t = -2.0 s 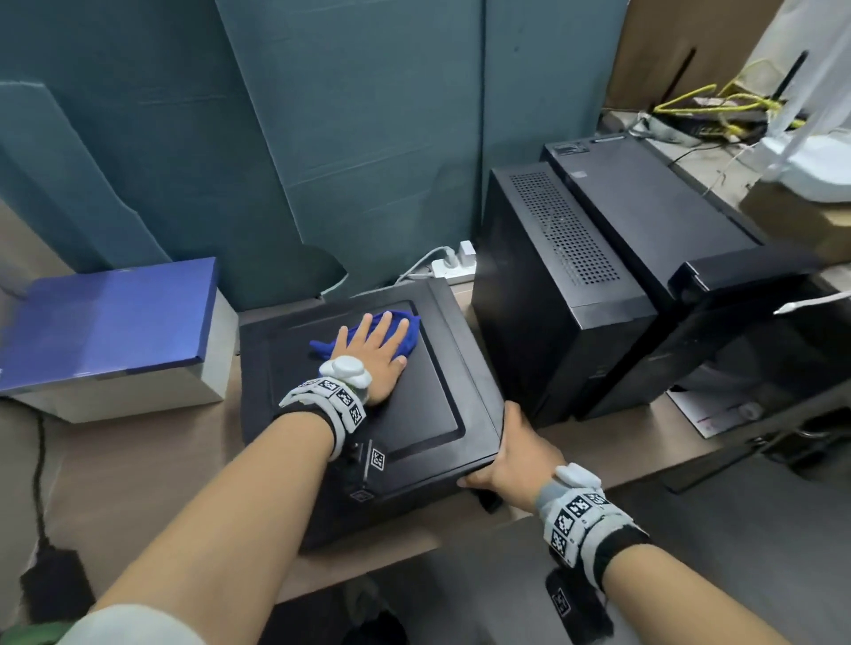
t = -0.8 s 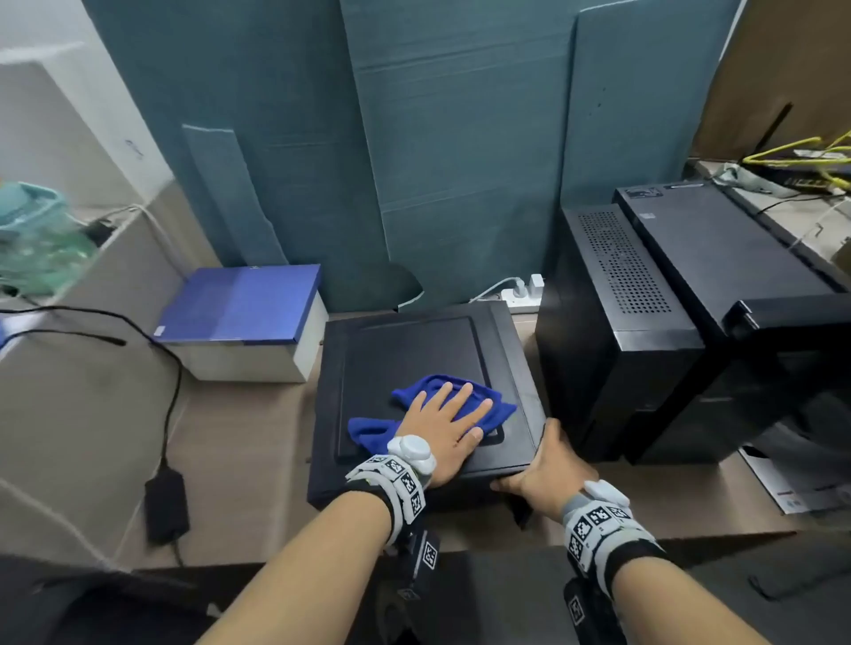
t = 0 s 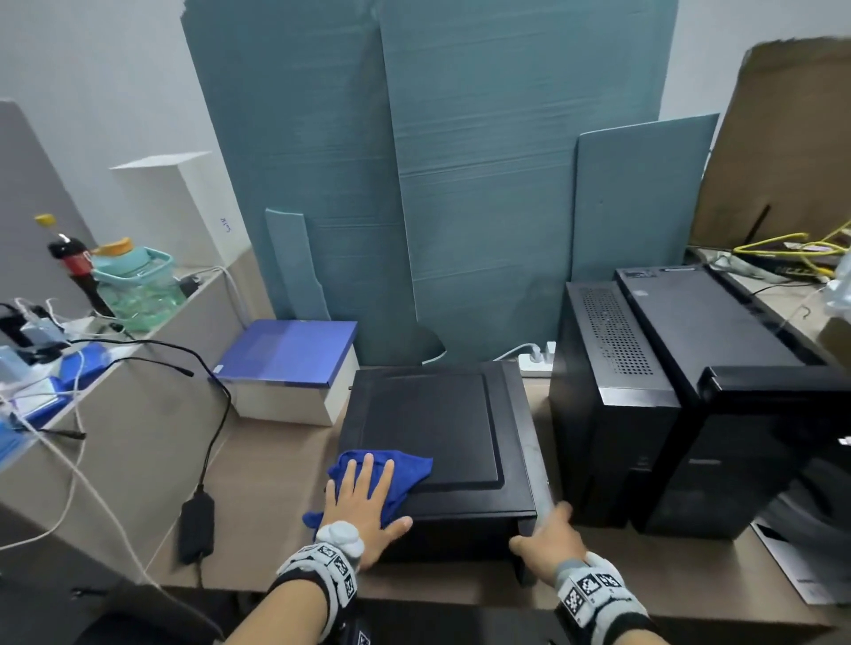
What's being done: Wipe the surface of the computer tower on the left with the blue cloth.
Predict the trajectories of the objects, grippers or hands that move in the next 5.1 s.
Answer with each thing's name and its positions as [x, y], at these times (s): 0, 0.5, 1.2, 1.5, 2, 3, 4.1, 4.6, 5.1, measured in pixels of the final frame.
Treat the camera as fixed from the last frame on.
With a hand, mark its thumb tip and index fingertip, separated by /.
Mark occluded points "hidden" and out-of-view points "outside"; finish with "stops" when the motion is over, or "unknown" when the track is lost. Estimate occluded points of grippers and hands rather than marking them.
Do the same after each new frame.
blue cloth: [378, 481] [379, 475] [427, 500] [433, 516] [446, 385] [436, 350] [380, 339] [509, 375] [453, 378]
black computer tower with handle: [436, 459] [437, 444] [433, 415] [421, 423] [420, 427] [425, 406] [434, 406] [421, 402] [422, 409]
left hand: [408, 519]/[386, 461] [416, 517]/[378, 453] [415, 499]/[410, 444] [458, 498]/[426, 470] [425, 360]/[428, 333] [438, 331]/[439, 317] [379, 309]/[380, 303] [518, 351]/[521, 344] [441, 377]/[459, 360]
right hand: [516, 545]/[552, 521] [523, 485]/[540, 437] [490, 430]/[490, 365] [511, 445]/[498, 376] [515, 382]/[505, 377] [529, 359]/[541, 340] [545, 361]/[550, 344] [562, 358]/[564, 363] [548, 359]/[550, 375]

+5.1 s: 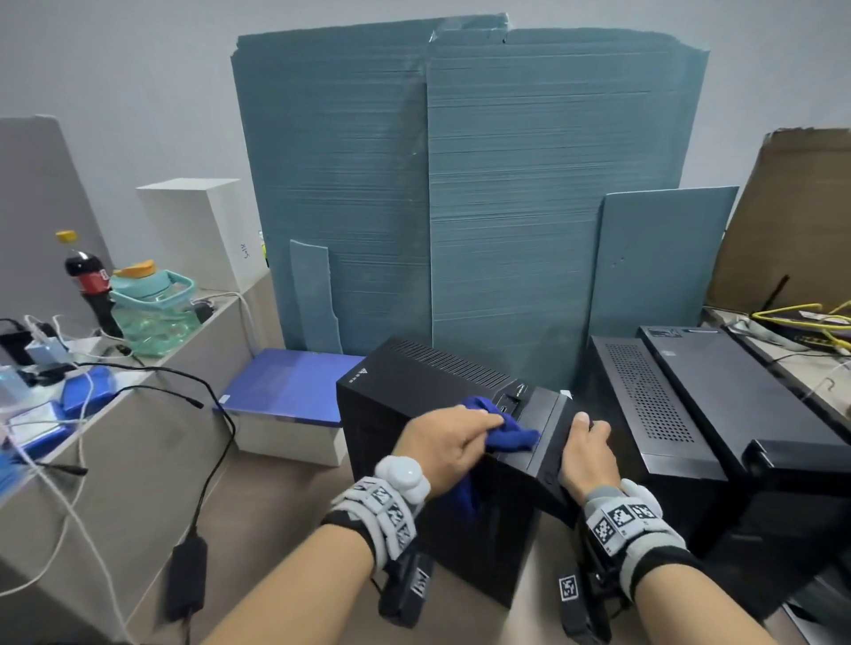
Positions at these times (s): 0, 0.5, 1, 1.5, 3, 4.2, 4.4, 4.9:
blue cloth: [495, 436] [396, 376] [499, 406] [484, 423] [382, 408] [455, 550] [485, 548] [512, 540]
black computer tower with handle: [449, 463] [456, 466] [450, 463] [451, 462] [448, 446] [520, 449] [531, 448] [557, 448]
left hand: [482, 434]/[500, 417] [392, 364]/[395, 359] [503, 409]/[505, 405] [509, 414]/[506, 412] [418, 412]/[422, 363] [502, 516]/[485, 465] [519, 519]/[502, 456] [544, 520]/[522, 449]
right hand: [587, 419]/[585, 435] [582, 420]/[583, 438] [583, 424]/[583, 441] [583, 426]/[584, 440] [493, 376]/[529, 345] [506, 487]/[489, 412] [526, 486]/[510, 419] [553, 485]/[546, 423]

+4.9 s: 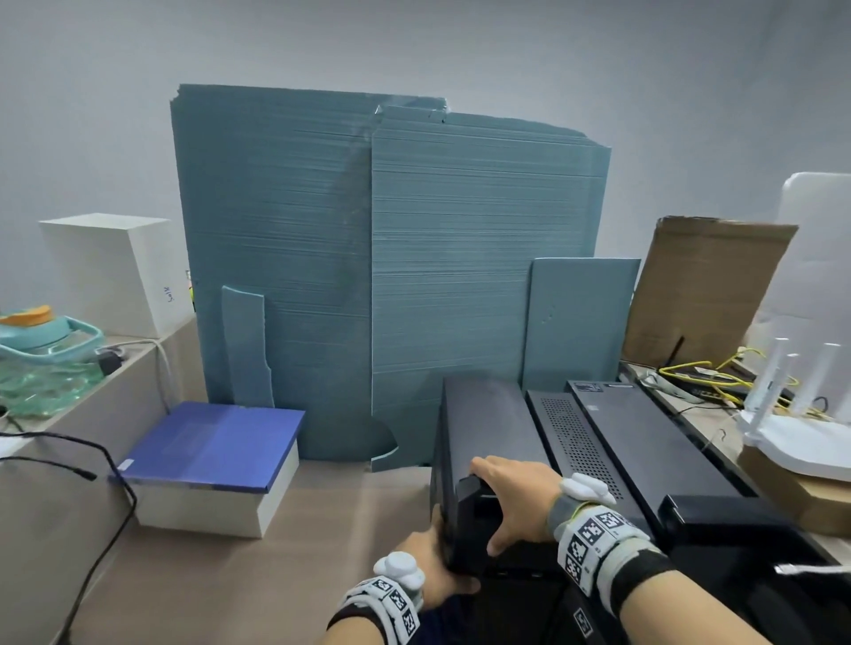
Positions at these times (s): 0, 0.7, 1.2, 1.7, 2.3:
blue cloth: [449, 618] [331, 559] [294, 558] [318, 535] [323, 547]
left hand: [482, 592]/[459, 512] [325, 544]/[343, 540] [275, 502]/[281, 512] [311, 533]/[311, 515] [326, 544]/[324, 520]
right hand: [489, 556]/[482, 487] [355, 552]/[363, 502] [310, 530]/[318, 534] [332, 502]/[329, 508] [332, 560]/[319, 529]

